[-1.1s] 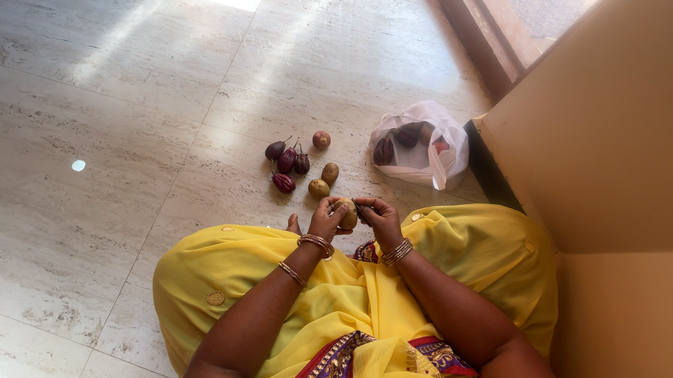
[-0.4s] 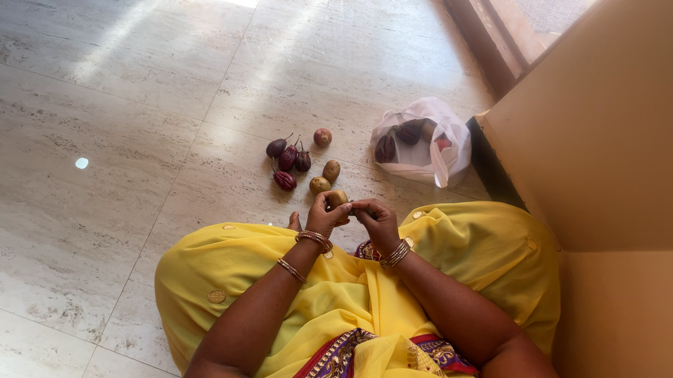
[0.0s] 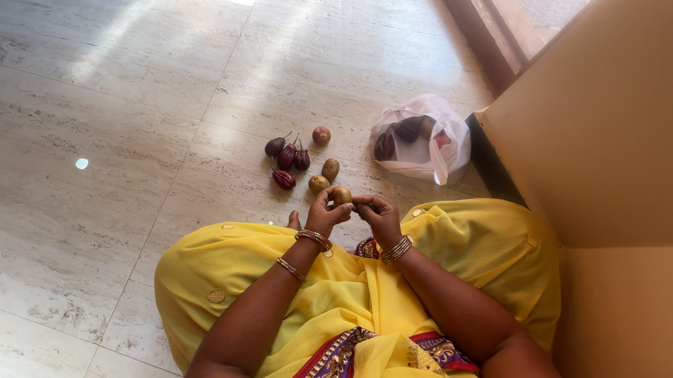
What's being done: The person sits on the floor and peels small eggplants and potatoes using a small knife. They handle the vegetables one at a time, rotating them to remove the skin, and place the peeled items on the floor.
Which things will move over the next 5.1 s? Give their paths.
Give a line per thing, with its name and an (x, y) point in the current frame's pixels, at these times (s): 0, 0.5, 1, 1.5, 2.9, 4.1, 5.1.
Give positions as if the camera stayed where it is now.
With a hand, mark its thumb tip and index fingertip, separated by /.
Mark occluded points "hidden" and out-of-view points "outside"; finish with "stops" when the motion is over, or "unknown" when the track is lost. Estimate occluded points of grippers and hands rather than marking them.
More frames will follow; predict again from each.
yellow-brown potato: (341, 195) (341, 201) (338, 201) (351, 190) stops
long-stemmed purple eggplant: (384, 146) (384, 146) (384, 146) (384, 146) (398, 147) (391, 157) (321, 214)
left hand: (349, 205)/(342, 189) (351, 209)/(339, 194) (343, 204)/(336, 195) (356, 200)/(346, 179) (368, 197)/(354, 178) (359, 189)/(352, 188) (298, 179)/(313, 174)
right hand: (359, 205)/(354, 200) (359, 207)/(354, 203) (357, 208)/(353, 205) (373, 206)/(370, 202) (387, 163)/(405, 149) (382, 160)/(396, 149) (369, 259)/(384, 260)

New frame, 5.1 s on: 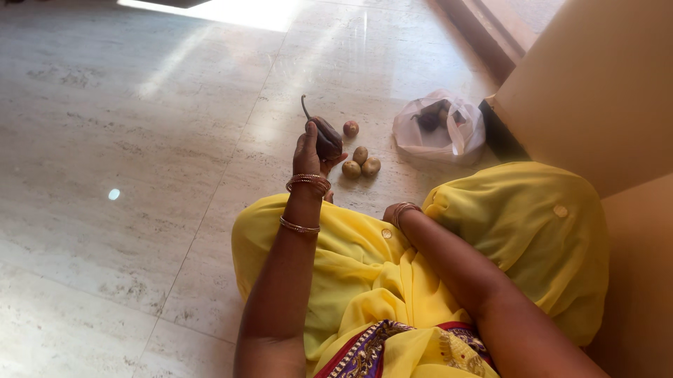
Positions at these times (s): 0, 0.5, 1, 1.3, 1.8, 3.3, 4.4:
long-stemmed purple eggplant: (325, 138) (322, 136) (333, 151) (354, 150) (345, 157) (346, 164) (355, 162)
small dark knife: hidden hidden (359, 172) (360, 162) (363, 144) (357, 156) (371, 163)
left hand: (307, 124)/(321, 128) (310, 121)/(320, 125) (323, 135)/(331, 140) (342, 132)/(353, 140) (341, 142)/(338, 147) (346, 154)/(342, 153) (356, 154)/(355, 153)
right hand: (378, 224)/(393, 225) (361, 214)/(366, 217) (364, 180)/(358, 165) (363, 189)/(359, 181) (369, 143)/(362, 136) (362, 163)/(356, 157) (371, 161)/(368, 155)

